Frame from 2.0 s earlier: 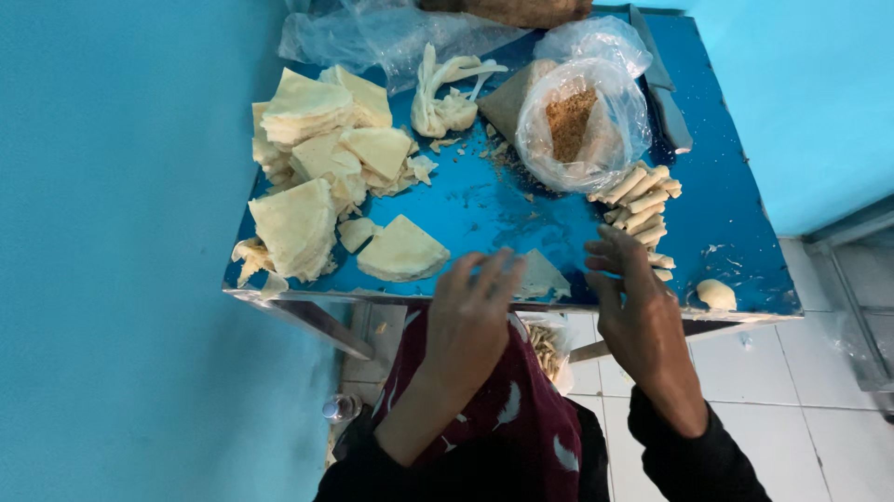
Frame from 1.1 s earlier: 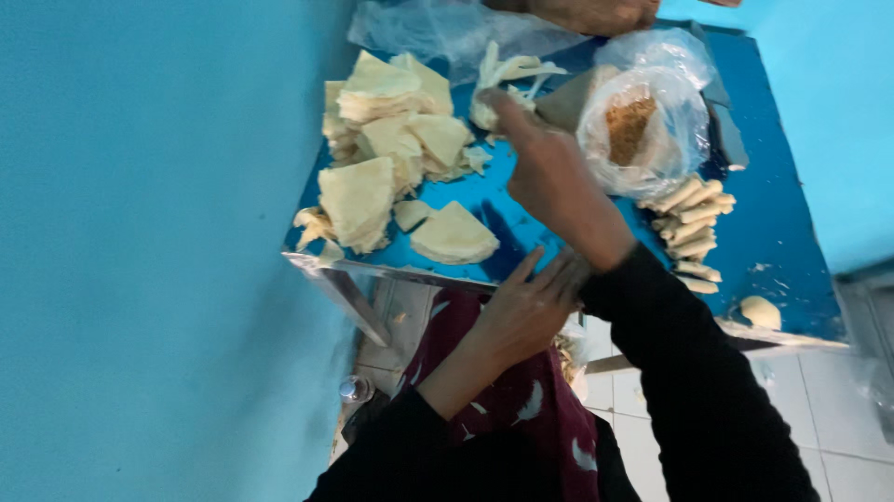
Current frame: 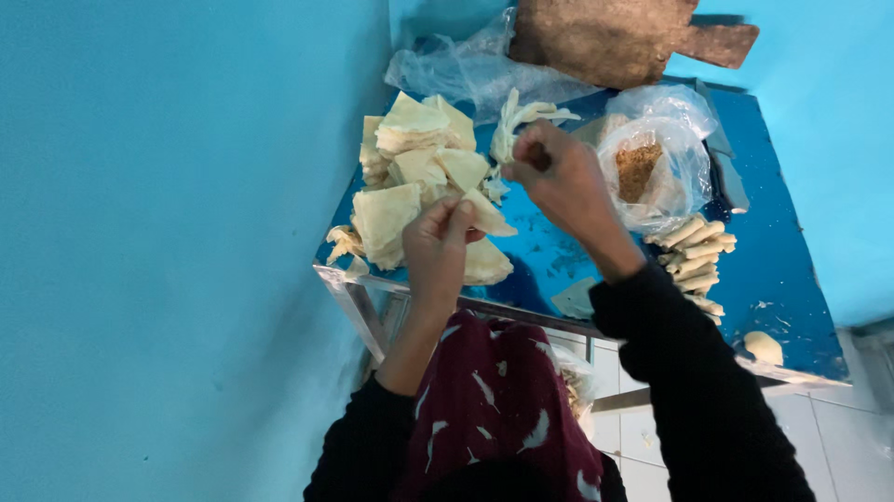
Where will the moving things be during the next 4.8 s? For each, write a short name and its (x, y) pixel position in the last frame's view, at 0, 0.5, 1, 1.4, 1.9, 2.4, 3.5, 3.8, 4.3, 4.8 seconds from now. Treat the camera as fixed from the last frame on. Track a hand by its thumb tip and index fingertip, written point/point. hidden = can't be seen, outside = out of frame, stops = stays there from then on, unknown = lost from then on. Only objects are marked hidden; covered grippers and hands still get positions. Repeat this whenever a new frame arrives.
small pastry wrapper scrap: (486, 215) (482, 217) (493, 226) (503, 236) (505, 244) hidden (463, 243) stops
left hand: (467, 200)/(478, 198) (485, 217)/(486, 200) (491, 222)/(487, 216) (486, 228)/(479, 205) (513, 244)/(506, 240) (447, 204)/(446, 188) (541, 369)/(572, 349) (531, 377)/(563, 350) (534, 378)/(568, 360) (549, 386)/(576, 371)
right hand: (511, 167)/(516, 163) (493, 199)/(489, 190) (501, 229)/(500, 217) (512, 234)/(507, 204) (526, 230)/(528, 202) (563, 314)/(560, 286) (609, 347)/(626, 318) (798, 386)/(777, 350) (830, 501)/(783, 443) (851, 501)/(795, 428)

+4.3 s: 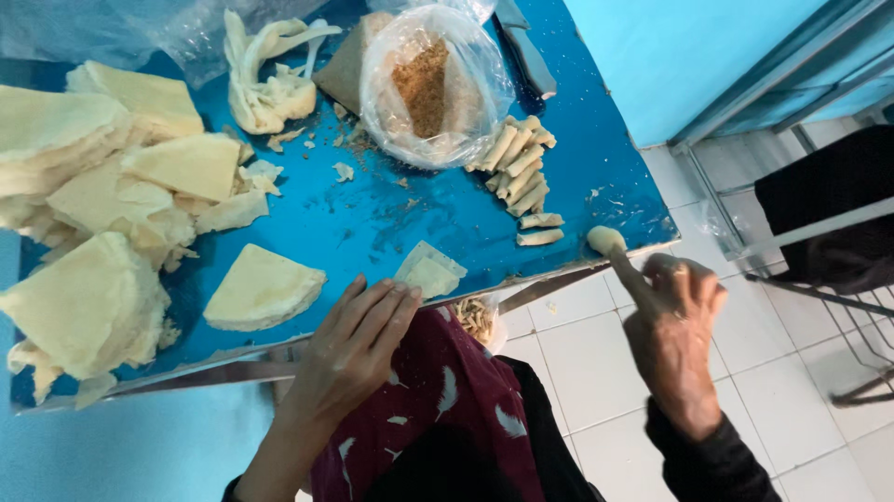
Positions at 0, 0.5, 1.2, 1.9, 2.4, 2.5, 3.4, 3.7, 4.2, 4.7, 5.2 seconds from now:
thin triangular pastry wrapper: (429, 271) (429, 271) (429, 271) (429, 271) (429, 271) (429, 271) (429, 271) (429, 271) (394, 264) stops
left hand: (391, 322)/(414, 289) (411, 321)/(428, 294) (418, 321)/(429, 289) (406, 314)/(414, 287) (402, 313)/(405, 287) (397, 311)/(400, 287) (381, 278)/(364, 275) (381, 275)/(363, 277) (376, 272)/(368, 265) (383, 288)/(388, 273) (384, 288)/(385, 274)
right hand: (662, 298)/(620, 268) (675, 290)/(626, 251) (487, 259)/(434, 244) (514, 157)/(479, 139) (413, 122)/(416, 86) (401, 123)/(412, 85) (400, 268)/(403, 239) (440, 269)/(416, 244) (448, 255)/(422, 223) (431, 264)/(417, 230) (428, 261)/(425, 221)

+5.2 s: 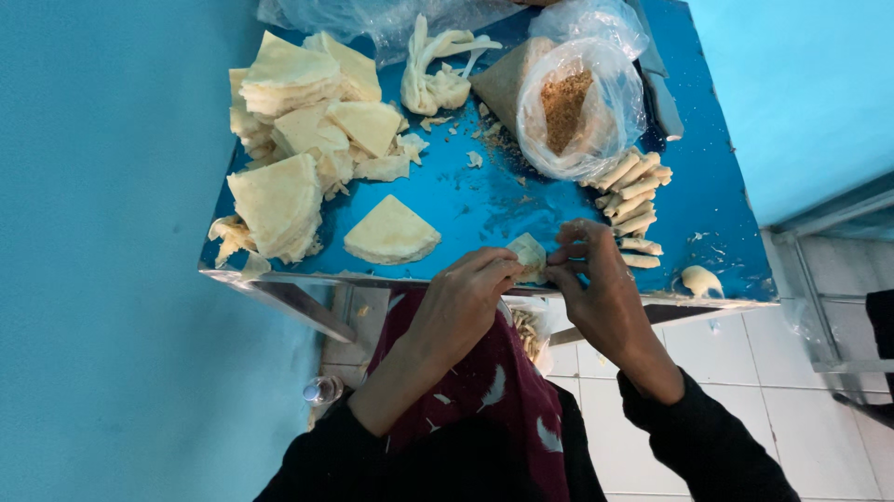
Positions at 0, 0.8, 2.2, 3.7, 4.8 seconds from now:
thin triangular pastry wrapper: hidden hidden hidden (366, 232) (500, 269)
left hand: (510, 281)/(516, 268) (506, 263)/(508, 263) (488, 275)/(492, 265) (368, 277)/(354, 236) (480, 305)/(489, 274)
right hand: (553, 269)/(566, 229) (533, 267)/(529, 215) (526, 264)/(523, 216) (394, 246)/(385, 194) (593, 301)/(568, 272)

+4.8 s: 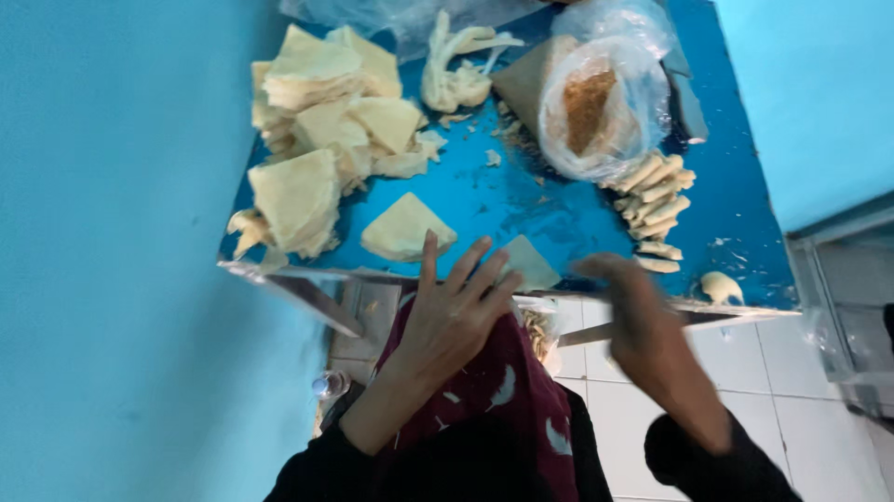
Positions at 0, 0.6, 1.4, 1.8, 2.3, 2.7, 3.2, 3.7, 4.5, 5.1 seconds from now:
left hand: (501, 303)/(511, 272) (500, 305)/(508, 279) (515, 299)/(517, 281) (517, 296)/(510, 279) (505, 285)/(489, 266) (498, 275)/(486, 268) (499, 272)/(495, 260) (509, 299)/(517, 275) (507, 286)/(509, 276) (504, 251)/(496, 238)
right hand: (615, 303)/(591, 272) (651, 313)/(612, 282) (647, 214)/(615, 192) (571, 134)/(605, 76) (588, 156)/(612, 116) (554, 288)/(537, 244) (576, 275)/(567, 229) (576, 285)/(557, 229) (542, 277)/(544, 225) (536, 263)/(532, 213)

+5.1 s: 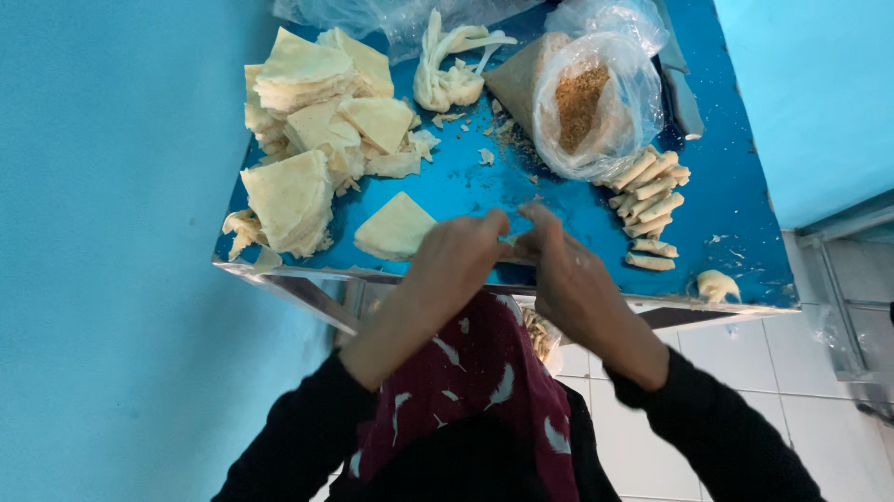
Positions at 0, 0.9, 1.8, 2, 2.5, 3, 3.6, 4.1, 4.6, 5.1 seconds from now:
thin triangular pastry wrapper: (510, 252) (520, 254) (652, 230) (654, 231) stops
thin triangular pastry wrapper: hidden hidden hidden hidden (415, 218) (506, 203) (500, 253) (499, 244) (590, 203) (546, 254)
left hand: (501, 248)/(494, 236) (529, 277)/(507, 214) (385, 256)/(373, 219) (390, 250)/(378, 215) (411, 236)/(383, 193) (439, 229)/(437, 206) (484, 253)/(488, 236) (495, 258)/(489, 246) (401, 210)/(387, 183) (517, 299)/(515, 268)
right hand: (533, 260)/(528, 210) (565, 280)/(537, 219) (662, 235)/(682, 176) (677, 222)/(684, 161) (435, 211)/(432, 152) (520, 204)/(535, 153) (512, 257)/(530, 209) (508, 258)/(532, 207) (593, 216)/(650, 175) (692, 323)/(687, 284)

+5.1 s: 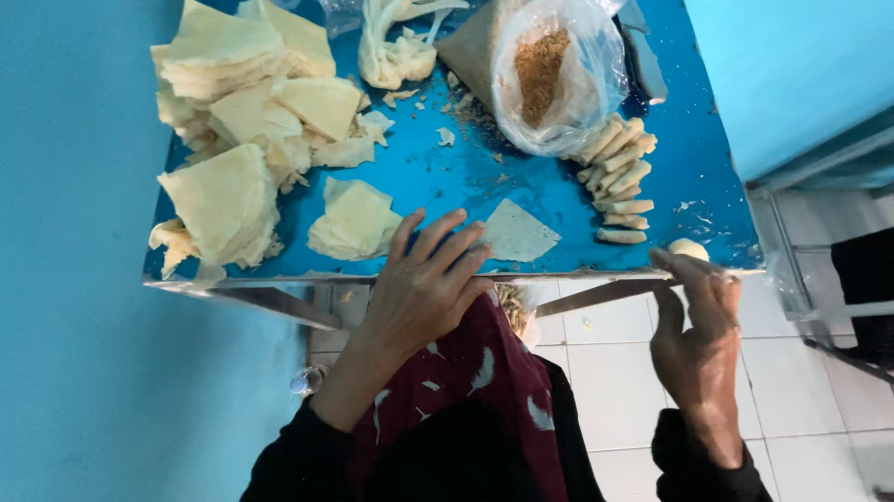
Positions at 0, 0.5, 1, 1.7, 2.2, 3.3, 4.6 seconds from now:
thin triangular pastry wrapper: (515, 233) (498, 230) (516, 158) (518, 193) (498, 244) (498, 251) (498, 251)
left hand: (489, 282)/(485, 251) (467, 258)/(467, 238) (460, 246)/(464, 232) (466, 232)/(454, 195) (492, 234)/(502, 219) (464, 285)/(473, 272) (478, 278)/(473, 265)
right hand: (663, 289)/(656, 252) (509, 209)/(496, 172) (542, 146)/(524, 122) (552, 172)/(549, 123) (526, 241)/(525, 170) (731, 320)/(695, 284) (581, 104)/(572, 70)

